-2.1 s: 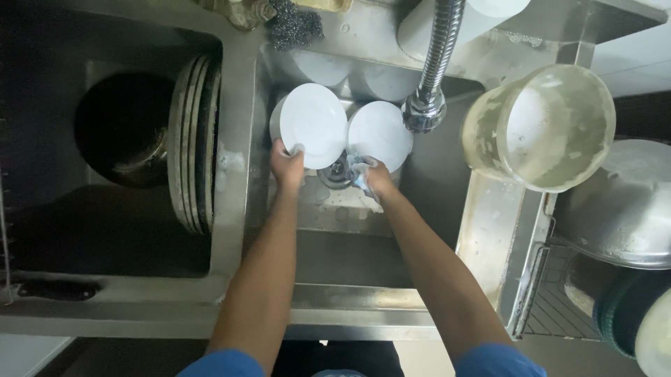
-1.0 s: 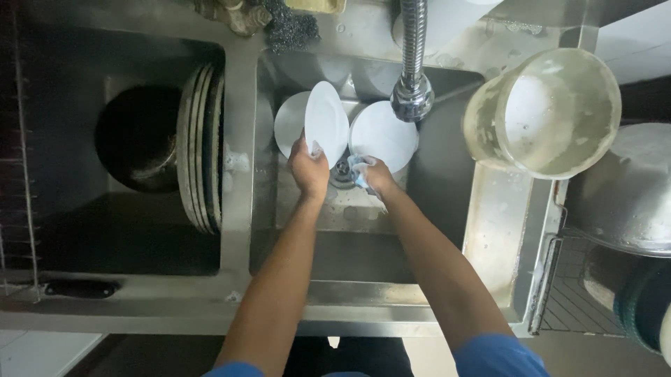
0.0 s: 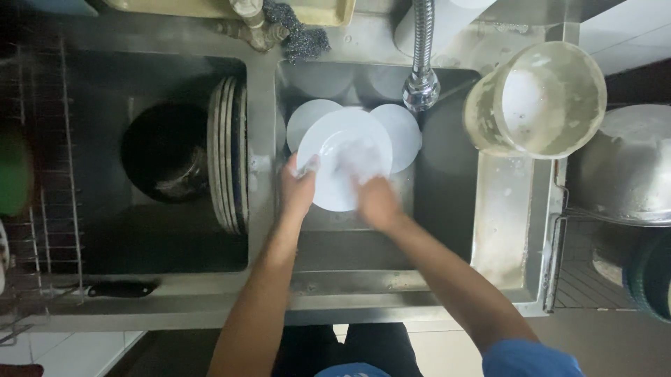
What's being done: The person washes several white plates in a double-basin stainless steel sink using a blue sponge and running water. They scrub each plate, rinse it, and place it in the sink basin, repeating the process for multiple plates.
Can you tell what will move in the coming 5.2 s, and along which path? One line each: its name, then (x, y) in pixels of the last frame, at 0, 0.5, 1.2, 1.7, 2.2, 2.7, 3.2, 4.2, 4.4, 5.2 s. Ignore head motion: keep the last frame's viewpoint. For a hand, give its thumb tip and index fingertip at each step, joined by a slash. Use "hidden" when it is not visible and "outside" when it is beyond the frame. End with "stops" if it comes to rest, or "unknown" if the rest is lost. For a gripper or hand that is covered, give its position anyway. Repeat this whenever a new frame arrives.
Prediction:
blue sponge: (359, 163) (407, 138) (400, 152) (350, 165) (396, 166) (416, 182) (393, 228) (370, 193) (390, 192) (388, 192)
white plate: (344, 159) (347, 170) (358, 174) (354, 172) (348, 164) (357, 168) (361, 197) (370, 175) (366, 177) (357, 166)
left hand: (321, 160)/(313, 153) (327, 163)/(321, 156) (350, 184)/(336, 173) (339, 189)/(331, 167) (340, 172)/(322, 159) (343, 176)/(323, 163) (328, 180)/(340, 183) (358, 190)/(342, 165) (356, 189)/(339, 167) (351, 181)/(324, 160)
right hand: (349, 184)/(358, 180) (385, 147)/(405, 120) (389, 153)/(406, 131) (335, 201)/(314, 159) (390, 193)/(393, 159) (387, 175)/(407, 153) (376, 231)/(376, 233) (377, 217)/(371, 192) (391, 209)/(382, 189) (380, 203)/(387, 177)

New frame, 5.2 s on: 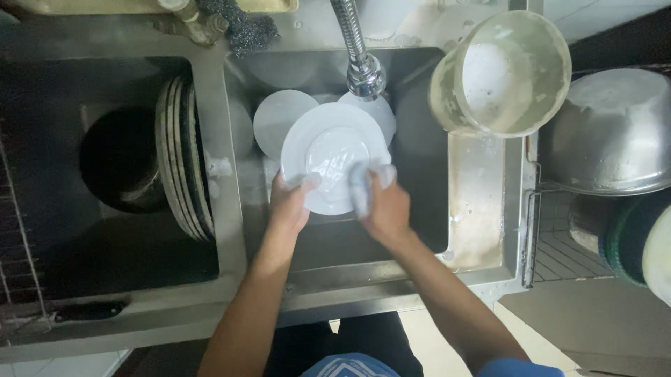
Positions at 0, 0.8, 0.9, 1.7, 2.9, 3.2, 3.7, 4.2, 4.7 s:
blue sponge: (367, 183) (397, 190) (399, 189) (406, 216) (362, 140) (429, 172) (418, 201) stops
white plate: (334, 158) (338, 170) (347, 178) (365, 170) (343, 179) (344, 153) (359, 134) (361, 131) (364, 129)
left hand: (329, 175)/(301, 154) (319, 197)/(316, 185) (320, 196)/(334, 188) (309, 160)/(320, 154) (316, 179)/(310, 167) (325, 153)/(317, 144) (340, 129)/(331, 122) (341, 125)/(320, 117) (341, 123)/(308, 120)
right hand: (359, 195)/(365, 168) (389, 177)/(386, 163) (396, 173)/(386, 162) (389, 197)/(393, 179) (352, 161)/(364, 125) (425, 159)/(433, 151) (415, 194)/(420, 182) (420, 195)/(423, 184) (417, 202)/(423, 187)

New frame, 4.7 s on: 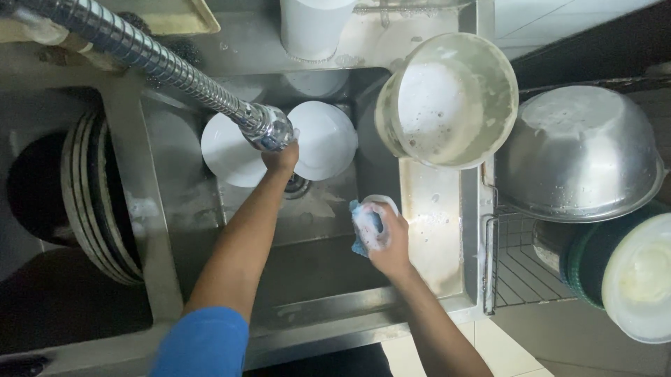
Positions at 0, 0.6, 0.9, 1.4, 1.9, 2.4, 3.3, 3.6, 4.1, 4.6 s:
blue sponge: (367, 226) (361, 230) (350, 222) (308, 197) (299, 190) (301, 193) (310, 198) (345, 222) (420, 95) (431, 83)
white plate: (319, 141) (315, 144) (302, 148) stops
white plate: (239, 148) (239, 148) (239, 148) (226, 157) (221, 155) (223, 158) (216, 194) (228, 222) (295, 230) (310, 223)
left hand: (300, 133)/(265, 130) (292, 132)/(274, 128) (267, 134)/(260, 141) (235, 173)/(214, 180) (235, 185)/(221, 188) (233, 180)/(218, 179) (230, 196)/(221, 187) (226, 200)/(215, 187) (265, 193)/(256, 180) (273, 188)/(263, 173)
right hand: (364, 224)/(369, 209) (357, 225)/(358, 212) (346, 209)/(347, 194) (313, 175)/(300, 184) (308, 168)/(297, 180) (311, 169)/(300, 180) (306, 179)/(299, 188) (328, 205)/(339, 185) (421, 125)/(418, 85) (430, 113)/(449, 70)

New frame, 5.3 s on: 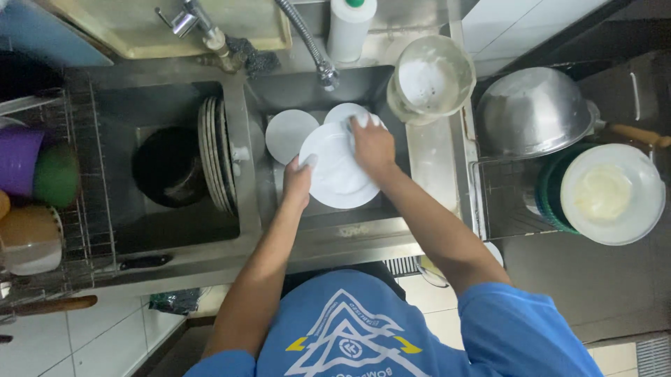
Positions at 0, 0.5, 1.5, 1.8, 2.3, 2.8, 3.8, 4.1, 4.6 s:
blue sponge: (362, 130) (347, 136) (341, 165) (321, 159) (375, 181) (367, 190) (344, 170) (367, 148) (398, 169)
white plate: (341, 165) (336, 178) (324, 169) (329, 161) (338, 155) (352, 178) (338, 153) (344, 156) (348, 153)
left hand: (319, 159)/(309, 149) (317, 164)/(314, 152) (306, 181)/(290, 157) (312, 170)/(295, 145) (315, 159)/(298, 136) (330, 167)/(339, 163) (326, 163)/(313, 146) (333, 162)/(318, 145) (331, 153)/(311, 134)
right hand: (360, 136)/(351, 119) (347, 159)/(341, 125) (340, 199)/(322, 168) (320, 198)/(299, 160) (345, 167)/(366, 148) (365, 203)/(361, 203) (349, 192)/(335, 178) (363, 173)/(354, 157) (368, 165)/(393, 136)

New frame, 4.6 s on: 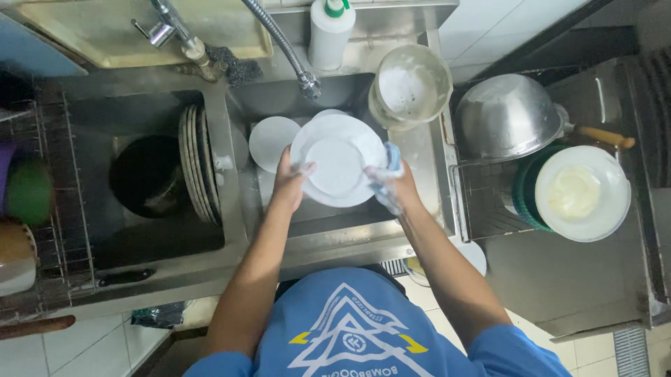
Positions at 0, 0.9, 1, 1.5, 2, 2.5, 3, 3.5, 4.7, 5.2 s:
blue sponge: (388, 176) (344, 173) (331, 186) (390, 177) (382, 190) (388, 183) (389, 182) (391, 181) (368, 191) (342, 186)
white plate: (338, 160) (351, 178) (341, 174) (345, 163) (338, 173) (322, 155) (329, 143) (329, 141) (342, 141) (342, 141)
left hand: (321, 160)/(299, 141) (328, 171)/(328, 162) (320, 168)/(319, 160) (324, 160)/(320, 152) (318, 168)/(311, 170) (307, 155)/(302, 157) (316, 143)/(311, 146) (314, 141)/(310, 144) (307, 149)/(302, 157) (279, 177)/(273, 183)
right hand: (358, 173)/(382, 143) (349, 186)/(334, 173) (344, 212)/(325, 184) (394, 186)/(394, 166) (369, 183)/(370, 176) (376, 180)/(379, 168) (378, 180)/(377, 170) (379, 182)/(379, 172) (357, 191)/(359, 184) (337, 177)/(334, 183)

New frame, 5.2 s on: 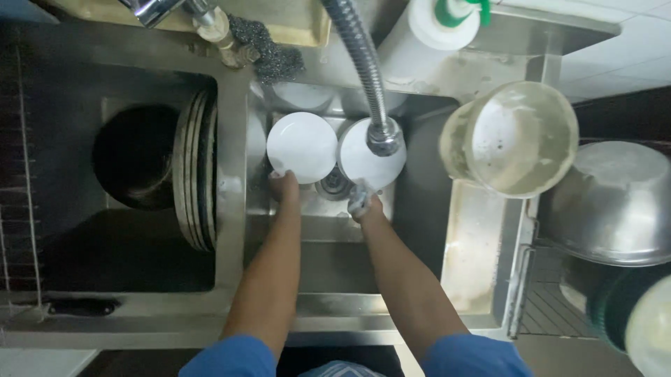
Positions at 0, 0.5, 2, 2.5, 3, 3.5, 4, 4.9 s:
blue sponge: (359, 198) (353, 195) (354, 198) (518, 141) (478, 131) (384, 170) (316, 198) (372, 213)
white plate: (302, 148) (302, 152) (304, 164) (370, 203) (401, 195) (395, 205) (341, 219) (316, 227)
left hand: (288, 172)/(279, 175) (293, 175)/(287, 178) (285, 171)/(279, 168) (325, 191)/(312, 178) (355, 184)/(341, 172) (346, 186)/(338, 173) (305, 197)/(300, 183) (314, 208)/(302, 182)
right hand: (355, 186)/(351, 191) (365, 177)/(358, 185) (357, 181)/(349, 179) (511, 149)/(527, 119) (491, 140)/(489, 120) (384, 193)/(380, 154) (331, 209)/(316, 188) (353, 209)/(367, 190)

